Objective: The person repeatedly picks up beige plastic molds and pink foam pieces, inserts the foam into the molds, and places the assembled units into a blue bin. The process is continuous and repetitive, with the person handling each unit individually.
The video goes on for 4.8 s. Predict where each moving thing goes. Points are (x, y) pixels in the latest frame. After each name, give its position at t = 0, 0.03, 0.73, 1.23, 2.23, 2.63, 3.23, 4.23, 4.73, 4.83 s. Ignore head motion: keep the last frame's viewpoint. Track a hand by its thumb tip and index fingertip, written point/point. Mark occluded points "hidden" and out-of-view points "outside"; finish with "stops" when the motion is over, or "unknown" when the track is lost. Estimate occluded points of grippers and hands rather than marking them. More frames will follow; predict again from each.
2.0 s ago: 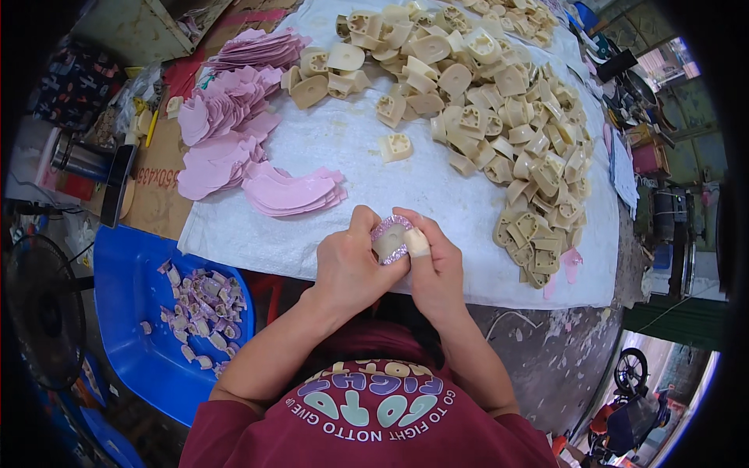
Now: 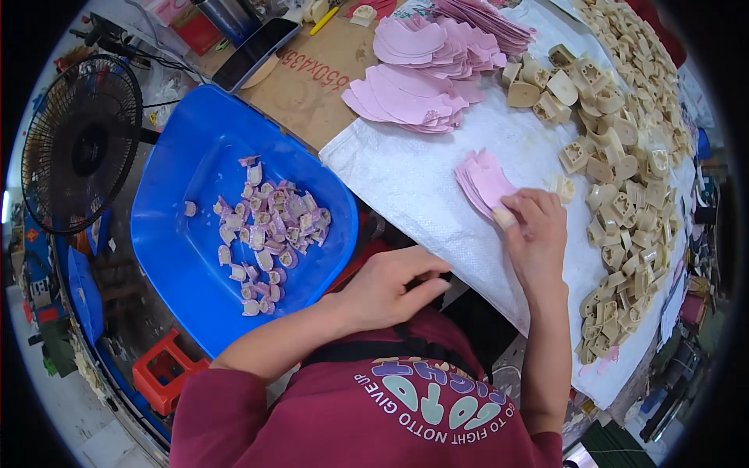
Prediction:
pink curved foam strip: (489, 181) (494, 184) (578, 245) (520, 242) (603, 208) (576, 234) (548, 184) (580, 175) (586, 200) (590, 229)
cream plastic mold: hidden hidden hidden hidden hidden hidden (569, 268) (563, 218) (555, 225) (554, 226)
beige plastic mold: hidden hidden hidden hidden (573, 255) (560, 260) (536, 240) (549, 238) (557, 236) (554, 257)
left hand: (434, 287)/(436, 268) (446, 285)/(450, 265) (529, 271)/(537, 225) (509, 218)/(518, 218) (593, 209)/(594, 208) (580, 213)/(579, 204) (550, 176)/(553, 197) (562, 167)/(567, 183) (570, 184)/(581, 207) (577, 200)/(581, 223)
right hand: (500, 212)/(505, 202) (505, 218)/(510, 208) (569, 263)/(578, 248) (645, 150)/(653, 141) (561, 267)/(593, 255) (542, 273)/(580, 251) (553, 282)/(580, 256) (561, 240)/(587, 211) (539, 275)/(577, 237) (537, 286)/(569, 246)

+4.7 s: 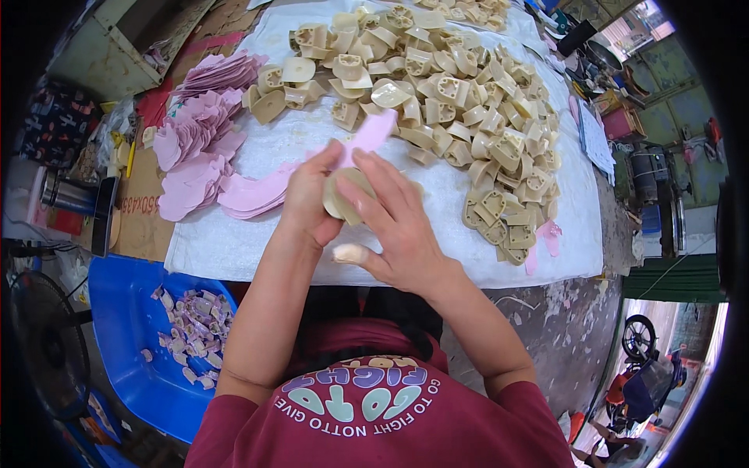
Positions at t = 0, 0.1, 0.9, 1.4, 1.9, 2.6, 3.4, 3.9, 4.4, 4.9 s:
pink curved foam strip: (365, 139) (392, 157) (332, 151) (337, 176) (324, 196) (337, 221) (352, 228) (350, 248) (345, 245) (351, 270)
cream plastic mold: (345, 186) (344, 188) (338, 208) (361, 220) (367, 236) (363, 250) (363, 240) (365, 248) (361, 245) (360, 253)
beige plastic mold: (346, 195) (361, 212) (450, 212) hidden hidden hidden hidden hidden hidden hidden
left hand: (336, 142)/(370, 148) (354, 148)/(386, 158) (301, 162)/(351, 169) (309, 179)/(358, 178) (298, 192)/(320, 183) (325, 212)/(357, 195) (334, 229)/(348, 229) (343, 235)/(352, 234) (345, 220)/(354, 207) (345, 237)/(344, 239)
right hand: (341, 242)/(350, 184) (351, 251)/(346, 198) (466, 201)/(450, 180) (424, 222)/(441, 174) (370, 253)/(365, 217) (376, 259)/(380, 237) (385, 260)/(377, 234) (391, 261)/(378, 243) (363, 253)/(363, 234) (364, 258)/(362, 242)

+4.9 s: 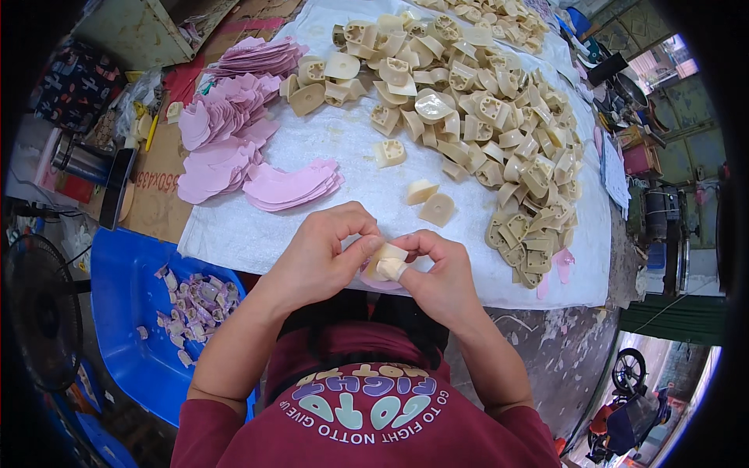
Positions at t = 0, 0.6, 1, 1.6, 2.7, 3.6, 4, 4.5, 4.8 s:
pink curved foam strip: (377, 278) (412, 265) (412, 267) (387, 261) (382, 248) (380, 269) (374, 238) (401, 259) (398, 267)
cream plastic mold: (387, 262) (388, 284) (397, 271) (391, 256) (390, 251) (380, 252) (380, 248) (391, 257) (396, 275)
left hand: (376, 245)/(374, 246) (376, 299)/(379, 289) (380, 290)/(388, 280) (382, 264)/(382, 259) (389, 250)/(377, 228) (366, 224)/(368, 191) (373, 226)/(366, 189) (393, 285)/(378, 184) (370, 283)/(415, 220)
right hand: (390, 268)/(390, 251) (426, 280)/(427, 226) (429, 277)/(408, 257) (398, 274)/(403, 253) (414, 254)/(415, 243) (395, 236)/(371, 214) (376, 256)/(372, 216) (423, 248)/(397, 218) (429, 253)/(404, 244)

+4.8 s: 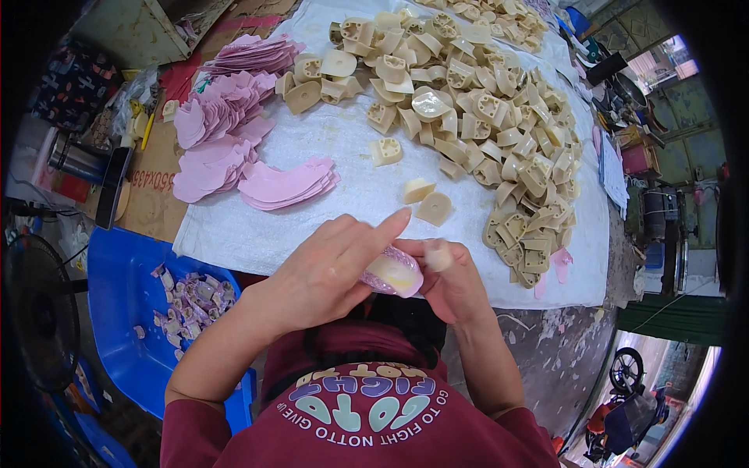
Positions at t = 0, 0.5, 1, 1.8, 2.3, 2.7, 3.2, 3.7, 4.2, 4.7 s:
pink curved foam strip: (394, 264) (387, 291) (392, 271) (391, 243) (380, 233) (323, 230) hidden hidden hidden hidden
cream plastic mold: (392, 273) (387, 286) (393, 273) (392, 245) (381, 236) (324, 233) hidden hidden hidden hidden
cream plastic mold: (418, 190) (418, 190) (418, 190) (418, 190) (418, 190) (418, 190) (418, 190) (418, 190) (418, 190) (411, 175)
pink curved foam strip: hidden hidden hidden (290, 181) (290, 181) (290, 181) (272, 184) (342, 182) (362, 201) (415, 133)
left hand: (366, 280)/(411, 217) (366, 299)/(387, 254) (383, 289)/(382, 258) (397, 255)/(378, 236) (391, 248)/(363, 232) (338, 243)/(313, 232) (206, 265)/(173, 238) (331, 243)/(320, 204) (325, 184)/(351, 178) (399, 136)/(411, 133)
right hand: (426, 250)/(400, 241) (412, 265)/(394, 263) (417, 246)/(394, 244) (418, 221)/(393, 213) (398, 230)/(383, 210) (326, 251)/(327, 210) (303, 193)/(297, 182) (375, 192)/(379, 183) (520, 213)/(475, 201) (447, 224)/(450, 202)

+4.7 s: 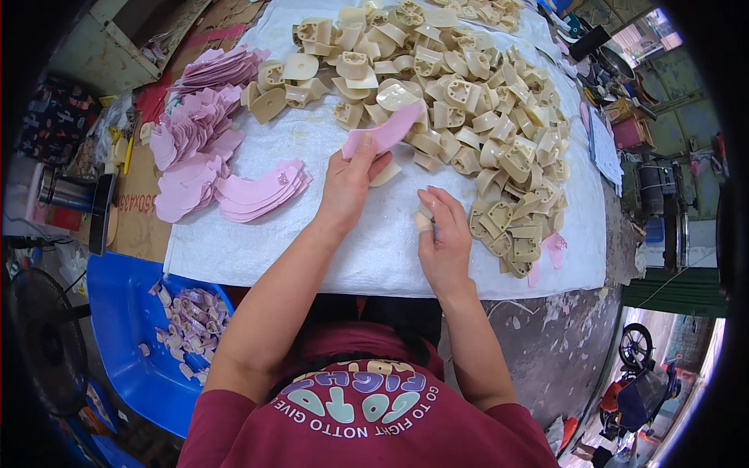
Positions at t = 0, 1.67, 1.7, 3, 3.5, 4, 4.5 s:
beige plastic mold: (426, 211) (358, 269) (358, 268) (370, 265) (367, 259) (365, 267) (349, 270)
cream plastic mold: (384, 173) (394, 191) stops
pink curved foam strip: (384, 130) (328, 234) (329, 233) (353, 267) (346, 257) (352, 283) (369, 253)
left hand: (366, 135)/(381, 129) (311, 232)/(348, 213) (311, 232)/(348, 213) (352, 270)/(361, 220) (345, 239)/(361, 219) (349, 255)/(354, 252) (340, 289)/(333, 276)
right hand: (428, 219)/(427, 196) (370, 274)/(376, 254) (370, 274)/(378, 253) (386, 278)/(388, 262) (363, 269)/(369, 253) (365, 273)/(369, 260) (383, 288)/(405, 207)

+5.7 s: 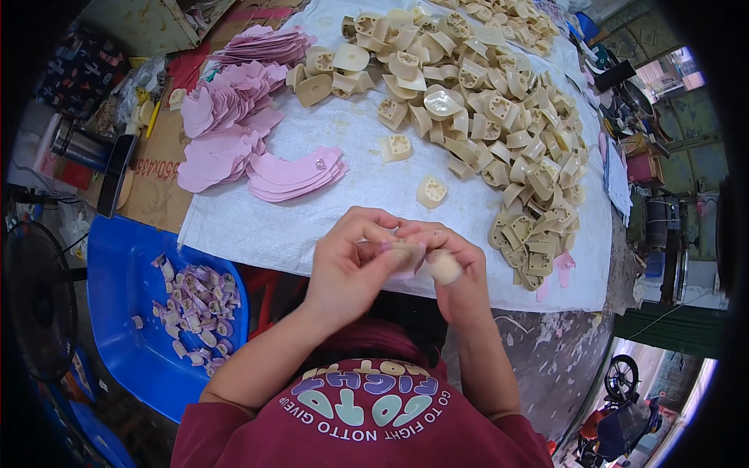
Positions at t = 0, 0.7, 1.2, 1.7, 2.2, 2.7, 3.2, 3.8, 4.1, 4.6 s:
beige plastic mold: (405, 256) (393, 257) (394, 251) (384, 247) (384, 255) (389, 248) (396, 266) (397, 273) (404, 271) (400, 245)
pink curved foam strip: (412, 254) (393, 269) (387, 250) (380, 234) (381, 274) (378, 240) (389, 275) (391, 277) (401, 268) (401, 242)
left hand: (403, 258)/(401, 248) (395, 259)/(389, 249) (391, 258)/(392, 241) (363, 234)/(384, 198) (375, 222)/(377, 186) (385, 242)/(384, 194) (393, 281)/(424, 207) (382, 290)/(394, 253) (397, 285)/(392, 249) (408, 261)/(383, 235)
right hand: (420, 262)/(412, 243) (411, 259)/(410, 249) (412, 253)/(409, 245) (403, 254)/(395, 209) (385, 254)/(375, 211) (393, 268)/(383, 222) (425, 240)/(404, 220) (411, 259)/(401, 254) (421, 252)/(406, 245) (428, 228)/(406, 218)

